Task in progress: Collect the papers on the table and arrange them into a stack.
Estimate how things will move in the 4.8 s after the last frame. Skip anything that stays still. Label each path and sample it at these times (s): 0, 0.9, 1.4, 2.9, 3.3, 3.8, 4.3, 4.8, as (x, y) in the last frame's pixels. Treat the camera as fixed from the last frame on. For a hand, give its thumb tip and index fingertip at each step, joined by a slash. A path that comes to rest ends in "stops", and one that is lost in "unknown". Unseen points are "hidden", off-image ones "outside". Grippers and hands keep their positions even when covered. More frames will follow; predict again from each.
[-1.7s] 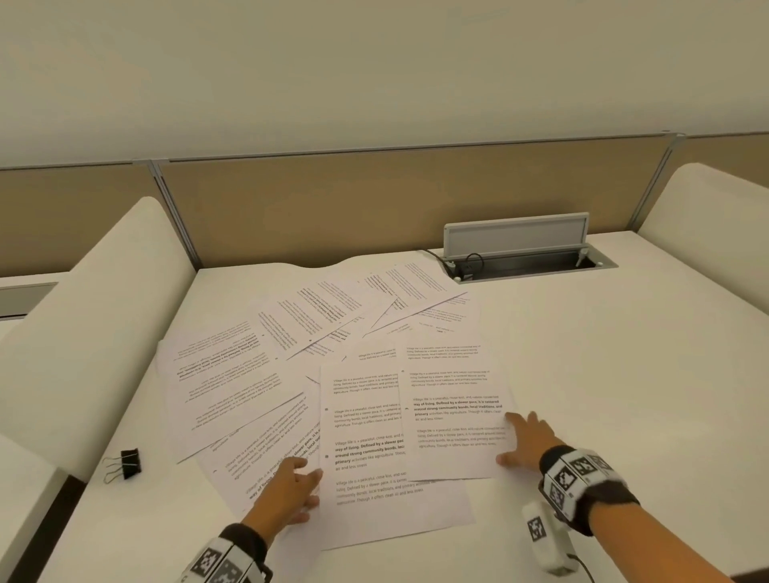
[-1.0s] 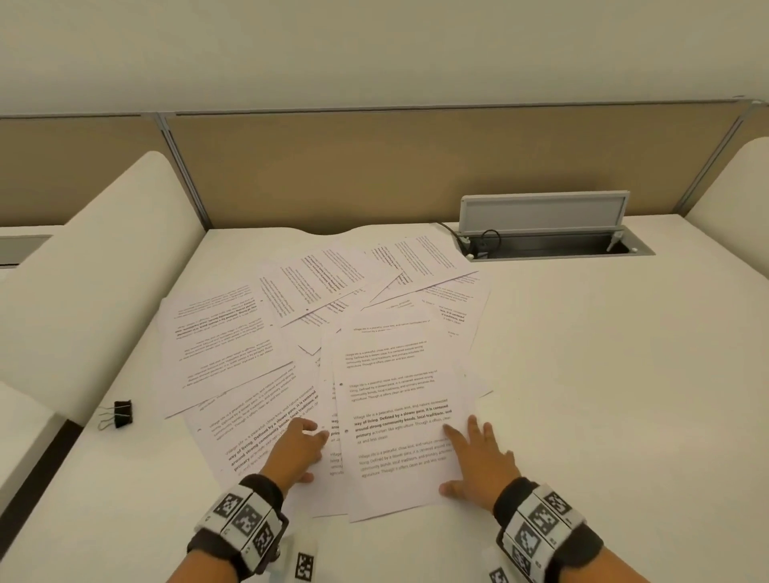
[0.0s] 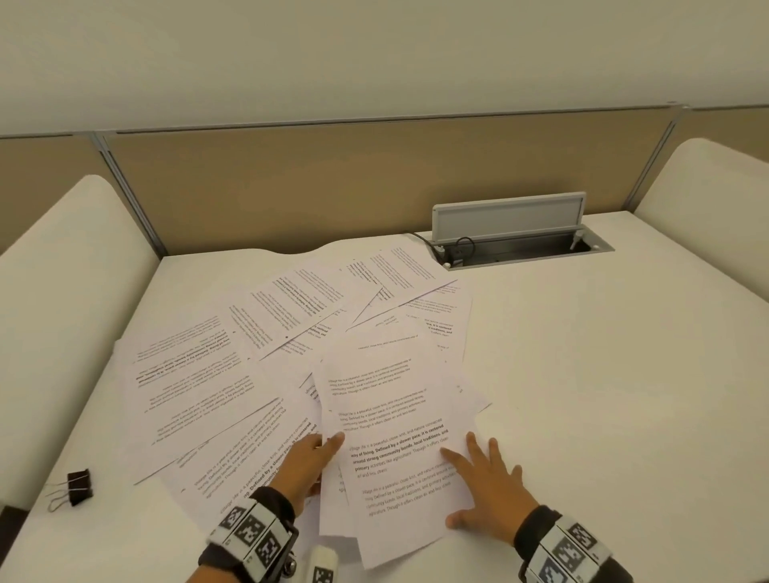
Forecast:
stack of printed papers: (396, 442) (337, 399) (329, 395) (375, 403) stops
printed paper sheet: (192, 382) (192, 382) (192, 382) (192, 382) (193, 376) (191, 379) (192, 393) (207, 458)
left hand: (344, 435)/(345, 446) (269, 432)/(277, 393) (292, 438)/(287, 420) (177, 437)/(154, 459) (172, 448)/(128, 468) (152, 453)/(146, 467) (152, 473)/(152, 482) (199, 546)/(195, 548)
right hand: (444, 520)/(442, 446) (396, 388)/(401, 364) (365, 433)/(369, 412) (409, 428)/(416, 422) stops

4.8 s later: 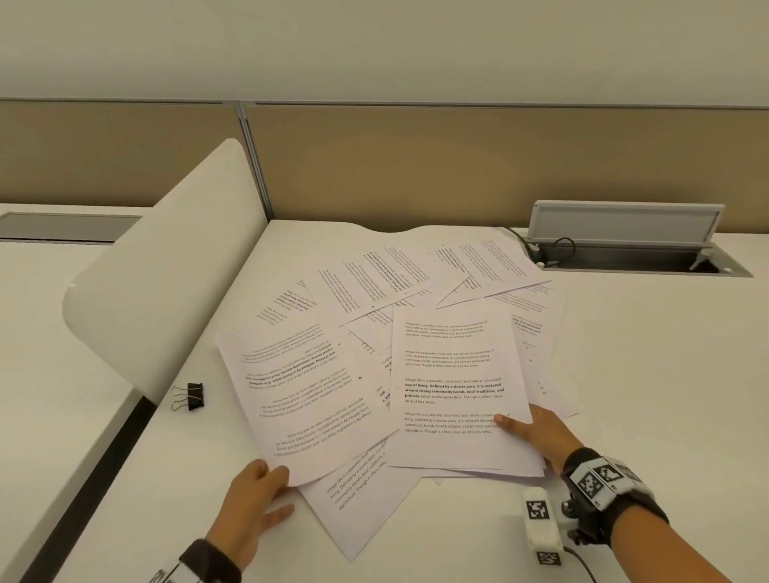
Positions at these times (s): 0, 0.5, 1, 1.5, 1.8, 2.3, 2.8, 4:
stack of printed papers: (458, 386) (457, 388) (461, 371) (359, 427) (354, 421) (356, 351) (357, 359) (281, 333)
printed paper sheet: (303, 394) (306, 396) (289, 405) (265, 434) hidden hidden hidden hidden
left hand: (287, 469)/(283, 469) (279, 422)/(280, 413) (266, 430)/(261, 413) (295, 405)/(294, 410) (298, 422)/(297, 408) (296, 386)/(297, 359) (300, 378)/(310, 350) (237, 323)/(235, 310)
right hand: (491, 416)/(499, 411) (494, 416)/(500, 410) (518, 422)/(507, 401) (419, 445)/(410, 420) (418, 433)/(415, 421) (413, 380)/(415, 353) (413, 360)/(412, 348) (454, 373)/(460, 358)

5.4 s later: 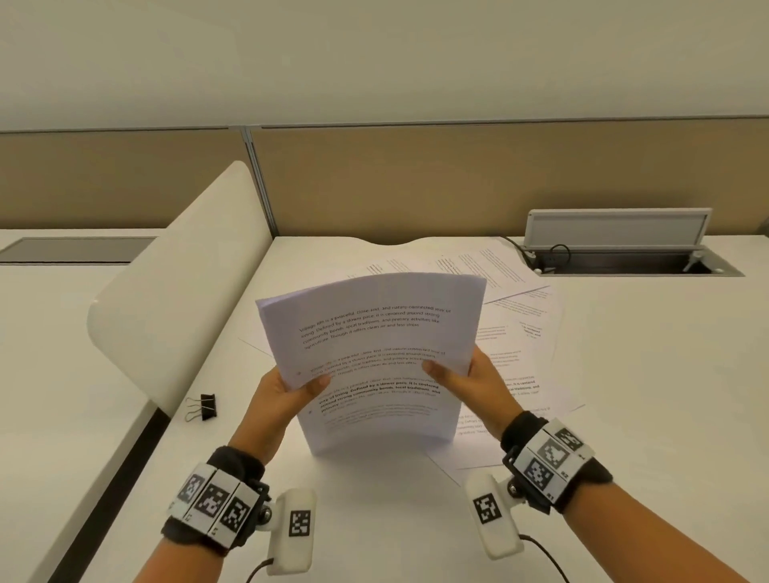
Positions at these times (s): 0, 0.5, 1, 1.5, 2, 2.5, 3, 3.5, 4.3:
stack of printed papers: (376, 363) (369, 377) (373, 419) (378, 420) (379, 420) (378, 421) (357, 429) (395, 431) (394, 373)
printed paper sheet: (505, 385) (505, 385) (505, 385) (490, 381) (492, 378) (535, 380) (443, 386) (399, 418) hidden
left hand: (329, 387)/(332, 356) (344, 407)/(342, 396) (326, 412)/(332, 411) (339, 431)/(342, 428) (338, 432)/(341, 430) (338, 432)/(340, 431) (336, 419)/(345, 429) (355, 435)/(349, 419) (341, 359)/(344, 324)
right hand: (420, 367)/(421, 348) (431, 407)/(434, 415) (443, 403)/(440, 394) (522, 402)/(554, 384) (534, 408)/(554, 400) (597, 430)/(600, 431) (492, 432)/(503, 406) (455, 437)/(459, 426) (447, 355)/(444, 330)

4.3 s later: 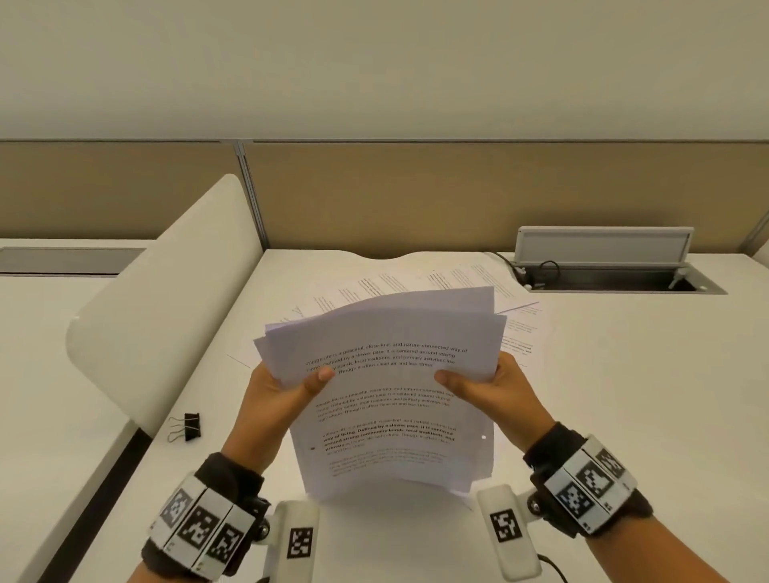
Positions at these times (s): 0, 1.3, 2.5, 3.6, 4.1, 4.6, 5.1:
stack of printed papers: (384, 397) (340, 423) (349, 458) stops
printed paper sheet: (450, 394) (450, 394) (463, 414) (484, 385) (491, 403) (502, 434) (497, 430)
printed paper sheet: (510, 327) (510, 327) (511, 352) (541, 352) (551, 367) (551, 373) (548, 367)
left hand: (330, 385)/(334, 345) (304, 421)/(297, 407) (311, 455)/(309, 444) stops
right hand: (439, 378)/(435, 351) (477, 407)/(511, 369) (524, 419)/(527, 417) (514, 387)/(538, 388) (525, 440)/(546, 398) (540, 426)/(573, 397) (522, 426)/(558, 412)

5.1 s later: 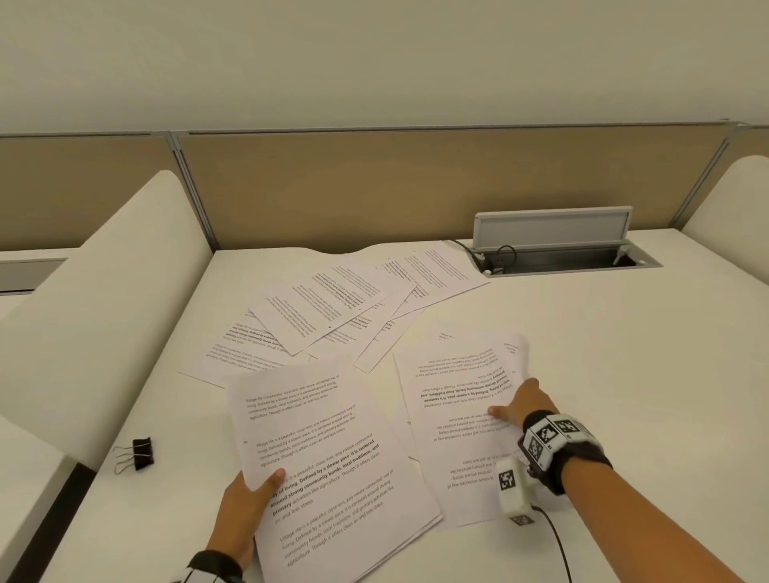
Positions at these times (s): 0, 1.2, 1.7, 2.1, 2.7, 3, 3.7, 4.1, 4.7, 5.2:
stack of printed papers: (327, 466) (328, 467) (335, 438) (323, 374) (351, 398) (330, 388) (303, 438) (299, 435) (294, 433) (304, 441)
printed paper sheet: (469, 423) (370, 450) (343, 437) hidden hidden hidden hidden hidden hidden hidden
printed paper sheet: (322, 299) (322, 299) (322, 299) (322, 299) (322, 299) (322, 299) (322, 299) (322, 299) (351, 325) (354, 334)
printed paper sheet: (351, 329) (351, 329) (351, 329) (351, 329) (351, 329) (351, 329) (351, 329) (351, 329) (380, 369) (386, 375)
printed paper sheet: (425, 272) (425, 272) (425, 272) (425, 272) (425, 272) (425, 272) (425, 272) (425, 272) (460, 313) (467, 322)
left hand: (284, 468)/(277, 458) (266, 452)/(274, 448) (287, 445)/(279, 425) (266, 424)/(272, 393) (288, 420)/(283, 365) (307, 436)/(296, 423) (274, 470)/(273, 455) (271, 474)/(272, 460) (268, 475)/(268, 459) (274, 473)/(273, 458)
right hand: (491, 411)/(524, 393) (415, 407)/(421, 418) (399, 408)/(401, 405) (399, 369)/(391, 353) (415, 365)/(399, 339) (392, 396)/(379, 387) (387, 361)/(391, 321) (379, 369)/(375, 337) (397, 434)/(392, 392) (451, 328)/(456, 334)

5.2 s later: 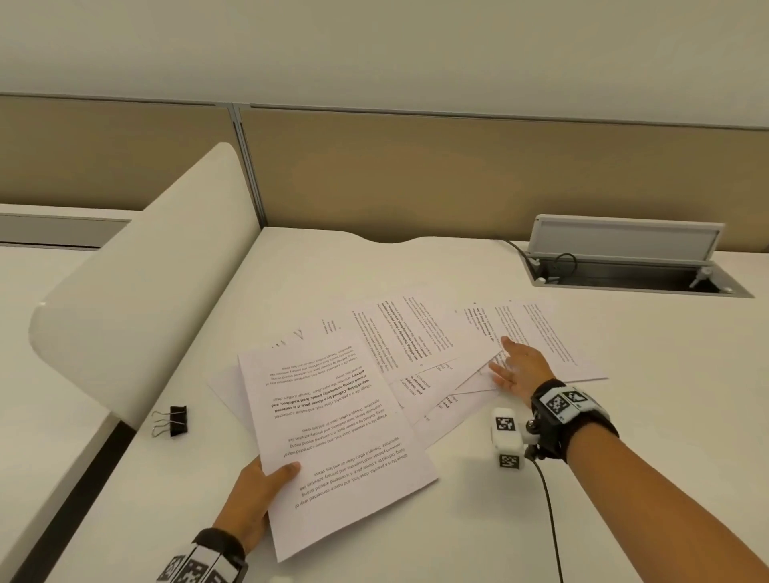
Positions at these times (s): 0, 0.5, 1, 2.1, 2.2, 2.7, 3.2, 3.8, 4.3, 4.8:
stack of printed papers: (332, 435) (335, 434) (337, 430) (333, 432) (334, 434) (326, 467) (340, 465) (324, 468) (328, 483) (388, 459)
printed paper sheet: (394, 333) (385, 329) (378, 324) (492, 331) (486, 334) (435, 383) (426, 386) (389, 425) (414, 458) (420, 444)
printed paper sheet: (421, 377) (418, 372) (412, 369) (478, 387) (468, 377) (351, 402) (351, 402) (306, 404) (319, 412) (326, 399)
left hand: (299, 464)/(299, 448) (301, 462)/(299, 448) (306, 460)/(299, 450) (300, 464)/(297, 448) (306, 465)/(302, 451) (311, 464)/(309, 453) (315, 443)/(314, 448) (317, 458)/(313, 452) (319, 466)/(322, 459) (331, 470)/(335, 450)
right hand: (498, 339)/(501, 346) (463, 336)/(461, 351) (431, 338)/(441, 349) (530, 389)/(544, 376) (513, 392)/(529, 376) (381, 442)/(361, 487) (430, 461)/(434, 399) (423, 457)/(418, 406) (479, 395)/(478, 402) (484, 396)/(478, 410)

